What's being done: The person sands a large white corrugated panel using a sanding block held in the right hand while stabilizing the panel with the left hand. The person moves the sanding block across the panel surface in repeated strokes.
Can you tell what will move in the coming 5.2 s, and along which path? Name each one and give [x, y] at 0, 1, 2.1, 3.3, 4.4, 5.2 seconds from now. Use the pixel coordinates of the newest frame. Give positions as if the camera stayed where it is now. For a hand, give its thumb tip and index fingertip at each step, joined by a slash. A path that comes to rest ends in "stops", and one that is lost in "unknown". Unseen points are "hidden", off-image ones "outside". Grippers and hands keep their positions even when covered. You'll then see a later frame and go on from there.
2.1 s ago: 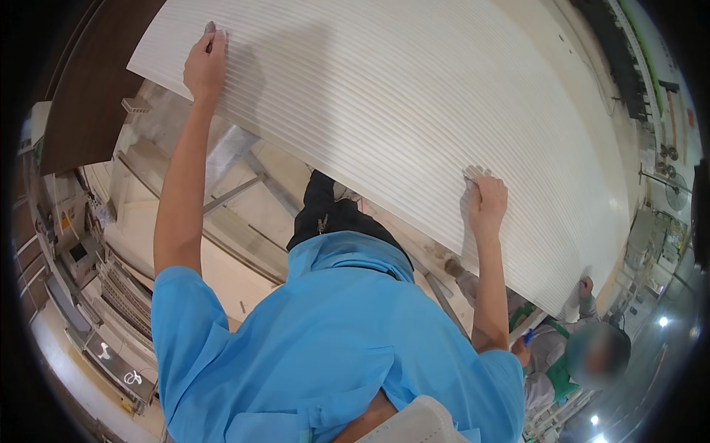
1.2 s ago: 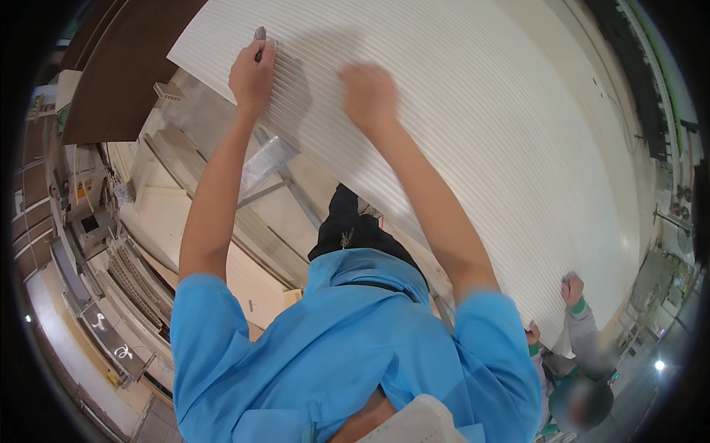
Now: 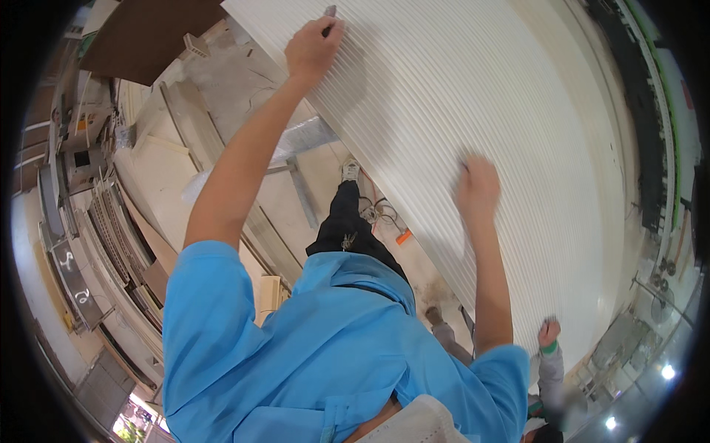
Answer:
narrow folded sandpaper strip: [330, 19] [322, 15] [327, 20] [319, 26] [293, 16] [289, 16]
folded gray sandpaper pad: [466, 166] [505, 243] [460, 154] [493, 209] [508, 242] [497, 225]
left hand: [341, 24]/[337, 26] [334, 19]/[328, 22] [339, 27]/[335, 28] [326, 35]/[327, 38] [304, 24]/[301, 25] [300, 24]/[296, 26]
right hand: [467, 171]/[464, 163] [502, 246]/[506, 240] [460, 160]/[458, 150] [488, 212]/[493, 204] [505, 246]/[509, 234] [492, 222]/[496, 212]

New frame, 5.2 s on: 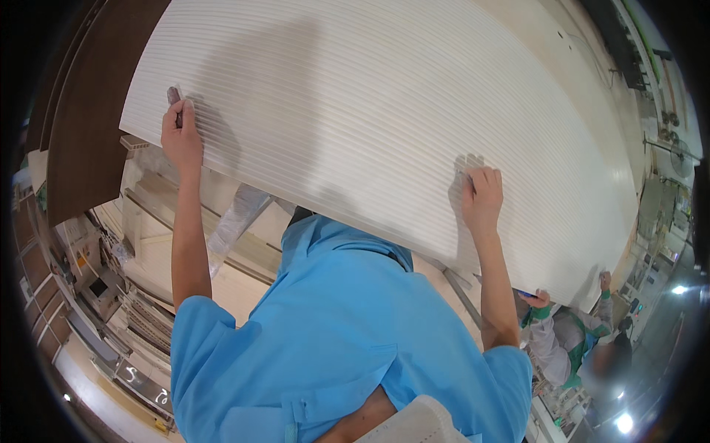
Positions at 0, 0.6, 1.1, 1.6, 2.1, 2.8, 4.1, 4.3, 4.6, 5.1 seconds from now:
folded gray sandpaper pad: [470, 181] [473, 179] [475, 179] hidden hidden [437, 147] [457, 174] [461, 179] [415, 142] [467, 173]
right hand: [464, 179]/[462, 169] [251, 72]/[251, 71] [471, 182]/[470, 174] [336, 117]/[333, 112] [323, 106]/[318, 98] [435, 149]/[436, 139] [375, 125]/[369, 114] [459, 178]/[458, 169] [413, 146]/[408, 136] [458, 177]/[456, 164]

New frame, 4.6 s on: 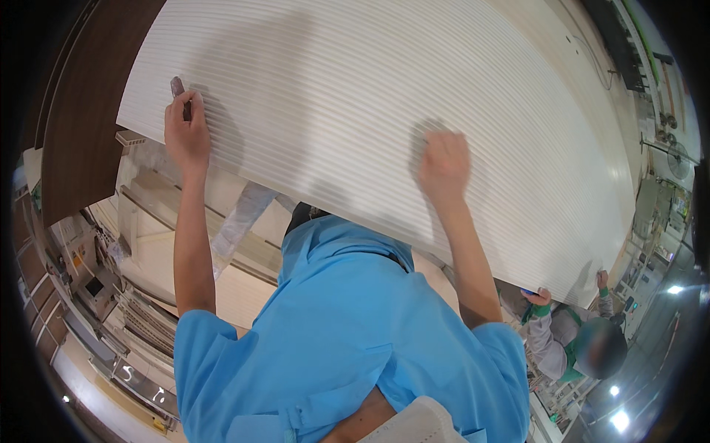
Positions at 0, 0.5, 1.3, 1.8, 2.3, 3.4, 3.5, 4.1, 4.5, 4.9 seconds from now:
folded gray sandpaper pad: [428, 142] [478, 174] [481, 181] [481, 177] [480, 172] [433, 130] [441, 133] [487, 158] [433, 122] hidden
right hand: [426, 146]/[421, 136] [469, 178]/[468, 165] [471, 178]/[472, 171] [352, 95]/[346, 84] [473, 170]/[472, 161] [433, 138]/[430, 124] [348, 92]/[342, 83] [484, 162]/[485, 154] [430, 124]/[429, 114] [346, 80]/[339, 76]

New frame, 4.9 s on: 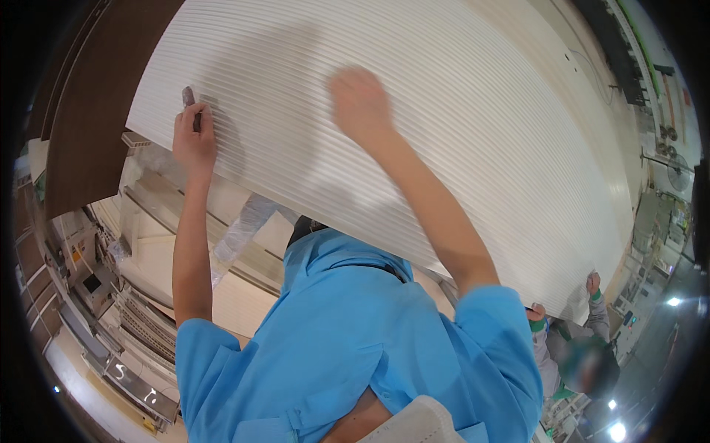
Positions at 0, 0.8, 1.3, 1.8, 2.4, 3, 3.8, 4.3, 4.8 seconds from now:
narrow folded sandpaper strip: [191, 103] [190, 103] [432, 173] [396, 214] [192, 84] [202, 84] [203, 83] [208, 81] [215, 80]
folded gray sandpaper pad: hidden hidden [454, 183] [416, 217] [454, 154] [282, 61] [342, 85] [336, 82] [368, 94]
left hand: [207, 107]/[205, 105] [205, 110]/[203, 105] [437, 197]/[431, 194] [414, 194]/[411, 215] [201, 85]/[206, 96] [212, 86]/[210, 89] [216, 88]/[214, 91] [225, 86]/[220, 90] [229, 89]/[225, 90]
right hand: [350, 99]/[343, 96] [409, 132]/[404, 126] [464, 170]/[462, 169] [414, 222]/[418, 205] [455, 159]/[457, 152] [302, 75]/[296, 70] [353, 93]/[347, 86] [345, 88]/[336, 81] [369, 99]/[359, 88]

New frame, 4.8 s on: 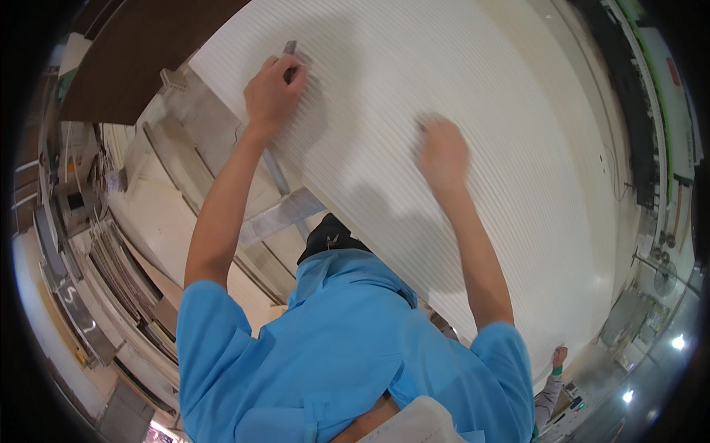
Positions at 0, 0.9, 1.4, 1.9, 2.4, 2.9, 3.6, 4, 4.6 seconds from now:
narrow folded sandpaper strip: [290, 55] [279, 53] [271, 57] [260, 42] [261, 43] [261, 42] [276, 13] stops
folded gray sandpaper pad: [424, 127] [437, 153] [483, 215] [331, 41] [465, 188] [488, 216] [438, 138] [404, 102] [367, 67]
left hand: [300, 70]/[295, 69] [295, 66]/[287, 68] [283, 69]/[278, 69] [274, 54]/[269, 53] [274, 56]/[267, 55] [276, 56]/[268, 58] [290, 23]/[286, 23] stops
right hand: [422, 133]/[418, 119] [452, 175]/[451, 169] [484, 218]/[485, 214] [347, 58]/[344, 53] [465, 190]/[464, 182] [487, 219]/[487, 213] [439, 144]/[437, 137] [415, 119]/[409, 108] [385, 88]/[379, 82]

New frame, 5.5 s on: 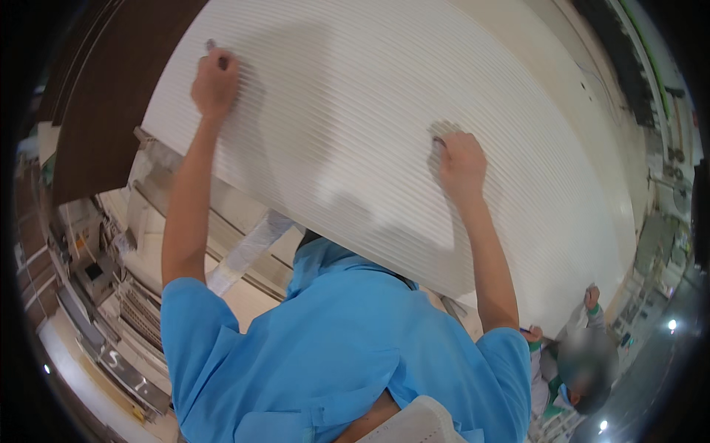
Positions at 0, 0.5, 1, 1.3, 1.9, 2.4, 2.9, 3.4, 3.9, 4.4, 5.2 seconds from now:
folded gray sandpaper pad: [439, 141] [405, 120] [344, 88] [469, 175] [426, 120] [427, 133] [317, 64] [449, 153] [462, 126] [461, 140] hidden
right hand: [439, 146]/[439, 139] [418, 132]/[410, 126] [366, 105]/[359, 100] [469, 175]/[467, 172] [426, 123]/[424, 117] [432, 138]/[429, 134] [339, 79]/[333, 73] [450, 156]/[445, 146] [458, 128]/[459, 120] [461, 140]/[463, 136] [379, 95]/[372, 89]

